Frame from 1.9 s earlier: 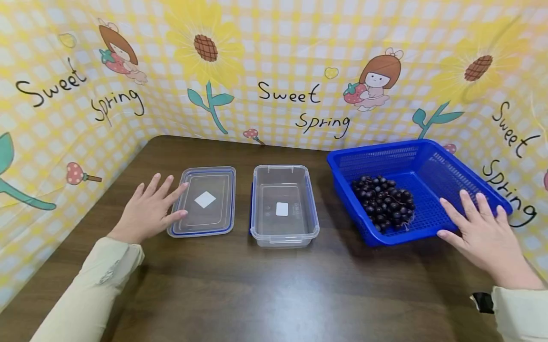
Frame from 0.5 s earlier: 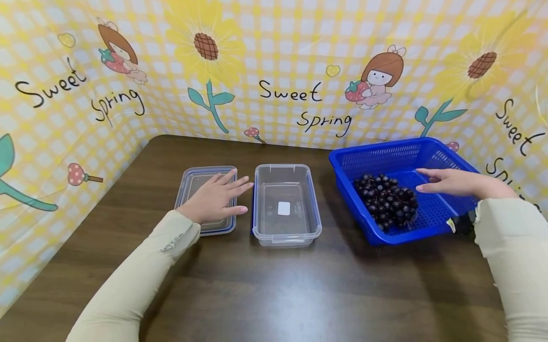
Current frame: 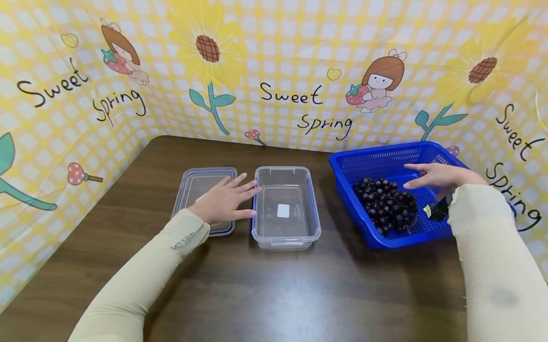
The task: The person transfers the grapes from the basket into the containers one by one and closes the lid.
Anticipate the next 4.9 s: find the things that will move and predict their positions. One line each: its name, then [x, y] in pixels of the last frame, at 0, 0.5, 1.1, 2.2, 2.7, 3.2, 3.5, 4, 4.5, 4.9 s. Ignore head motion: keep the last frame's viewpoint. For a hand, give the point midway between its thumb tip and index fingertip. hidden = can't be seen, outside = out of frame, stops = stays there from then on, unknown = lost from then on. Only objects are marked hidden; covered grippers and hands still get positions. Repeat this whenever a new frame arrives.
bunch of dark grapes: [393, 202] [393, 202] [393, 202] hidden hidden [405, 181] [393, 168] [376, 165] [351, 168] [318, 167]
right hand: [393, 177] [386, 188] [378, 194] unknown

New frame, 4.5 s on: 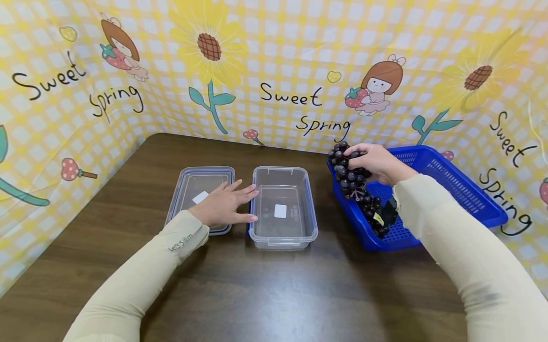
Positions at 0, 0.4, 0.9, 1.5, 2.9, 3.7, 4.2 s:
bunch of dark grapes: [349, 169] [317, 167] [285, 181] [277, 194] [271, 209] stops
right hand: [333, 161] [305, 161] [275, 175] [267, 188] [257, 205] [290, 168] [345, 162]

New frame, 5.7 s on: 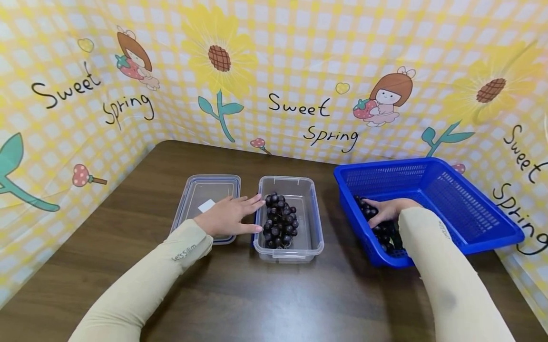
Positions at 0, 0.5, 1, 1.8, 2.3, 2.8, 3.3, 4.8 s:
bunch of dark grapes: [380, 228] [382, 228] [383, 230] [381, 221] [385, 210] [376, 193] [347, 196] [307, 210]
right hand: [354, 212] [351, 212] [355, 218] [358, 207] [362, 192] [362, 172] [332, 174] [295, 187]

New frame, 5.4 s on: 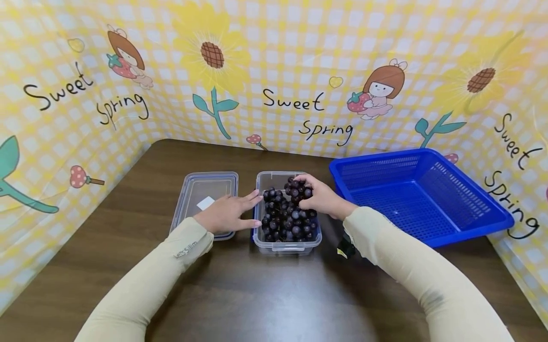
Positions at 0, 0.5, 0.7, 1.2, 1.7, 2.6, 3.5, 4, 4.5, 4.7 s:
clear plastic lid with blue seal: [205, 204] [205, 204] [205, 204] [205, 204] [205, 204] [205, 204] [207, 206] [204, 209] [204, 198] [208, 190]
right hand: [286, 192] [285, 194] [283, 195] [278, 198] [280, 191] [251, 172] [221, 206] [215, 217] [220, 214] [227, 206]

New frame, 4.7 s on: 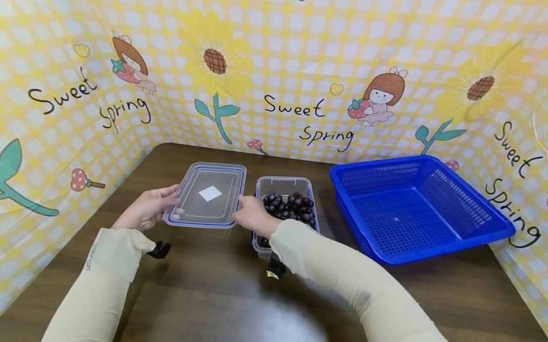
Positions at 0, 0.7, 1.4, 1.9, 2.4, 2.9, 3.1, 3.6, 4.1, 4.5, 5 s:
clear plastic lid with blue seal: [209, 194] [263, 181] [284, 177] [284, 172] [292, 161] [291, 180] [288, 187] [290, 193] [285, 199] [286, 204] [286, 206]
left hand: [175, 192] [228, 182] [241, 176] [243, 169] [249, 170] [251, 171] [250, 177] [256, 192] [251, 195] stops
right hand: [227, 210] [285, 198] [310, 178] [313, 172] [318, 165] [309, 172] [306, 180] [307, 191] [303, 200] [301, 205] [303, 205]

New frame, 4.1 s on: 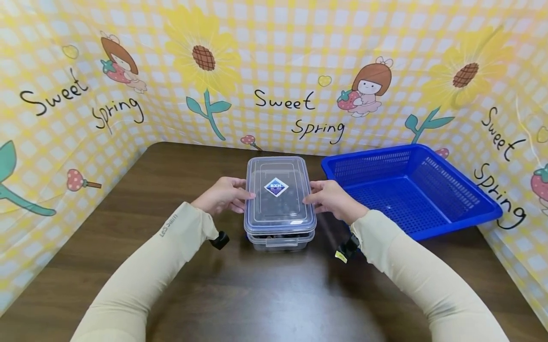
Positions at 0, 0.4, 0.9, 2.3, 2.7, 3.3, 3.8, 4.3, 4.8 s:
clear plastic lid with blue seal: [277, 192] [278, 197] [278, 198] [279, 203] [276, 200] stops
right hand: [296, 192] [294, 197] [295, 198] [295, 206] [292, 206] [293, 204] [296, 201] [289, 203] [290, 204]

